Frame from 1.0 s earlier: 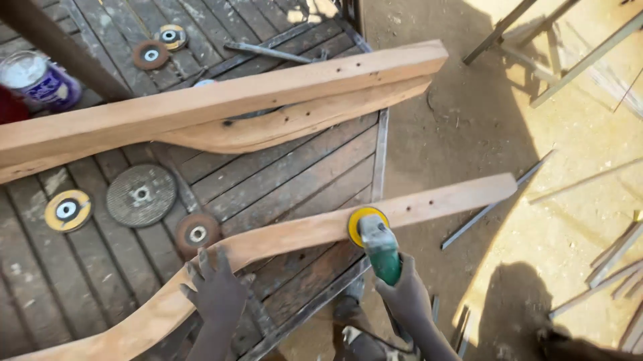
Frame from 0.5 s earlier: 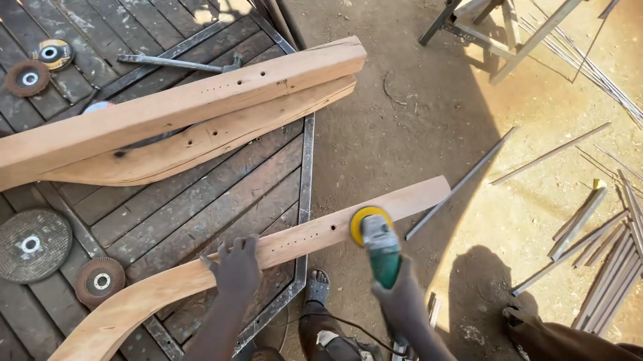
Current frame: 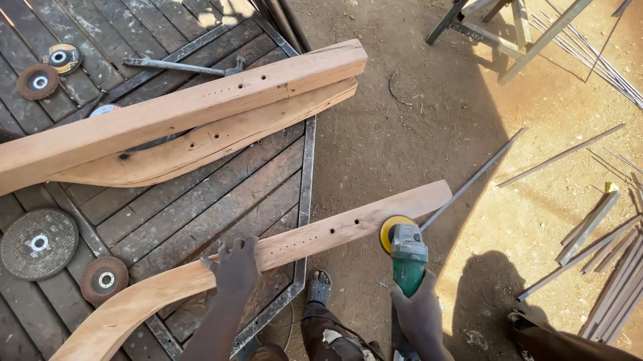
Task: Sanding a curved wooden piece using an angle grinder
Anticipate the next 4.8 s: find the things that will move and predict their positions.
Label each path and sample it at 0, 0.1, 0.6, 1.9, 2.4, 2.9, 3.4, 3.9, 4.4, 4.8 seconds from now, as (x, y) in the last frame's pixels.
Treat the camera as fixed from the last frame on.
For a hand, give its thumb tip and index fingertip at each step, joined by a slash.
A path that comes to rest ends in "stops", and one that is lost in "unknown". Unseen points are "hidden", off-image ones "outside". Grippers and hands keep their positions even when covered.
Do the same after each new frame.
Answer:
green angle grinder with yellow disc: (408, 267) (393, 272) (389, 276) (378, 264) (380, 249) (487, 216) (383, 274) (488, 233) (395, 257) (486, 214)
long S-curved wooden piece: (161, 289) (162, 288) (158, 291) (159, 289) (168, 284) (173, 282) (185, 278) (191, 277) (194, 278) (182, 278)
right hand: (390, 287)/(416, 274) (376, 295)/(401, 278) (375, 301)/(400, 283) (366, 287)/(389, 269) (375, 275)/(394, 250) (469, 224)/(492, 228) (388, 297)/(395, 267) (470, 243)/(489, 244) (393, 278)/(405, 252) (470, 218)/(486, 224)

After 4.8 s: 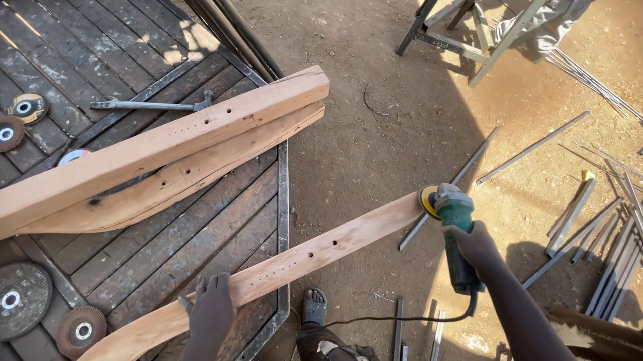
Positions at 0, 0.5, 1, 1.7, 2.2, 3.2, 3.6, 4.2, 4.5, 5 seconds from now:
green angle grinder with yellow disc: (457, 226) (474, 256) (468, 293) (485, 263) (454, 282) (400, 284) (443, 290) outside outside outside
long S-curved wooden piece: (156, 325) (164, 325) (203, 297) (274, 269) (190, 319) (132, 345) (127, 338) stops
left hand: (232, 305)/(226, 278) (234, 305)/(226, 275) (271, 283)/(271, 254) (261, 297)/(262, 255) (271, 305)/(269, 268) (186, 354)/(161, 320) (294, 360)/(282, 320) outside outside outside
right hand: (442, 231)/(458, 234) (464, 257)/(468, 268) (463, 297)/(468, 301) (484, 268)/(480, 268) (442, 288)/(452, 283) (390, 306)/(413, 286) (426, 290)/(435, 296) outside outside outside

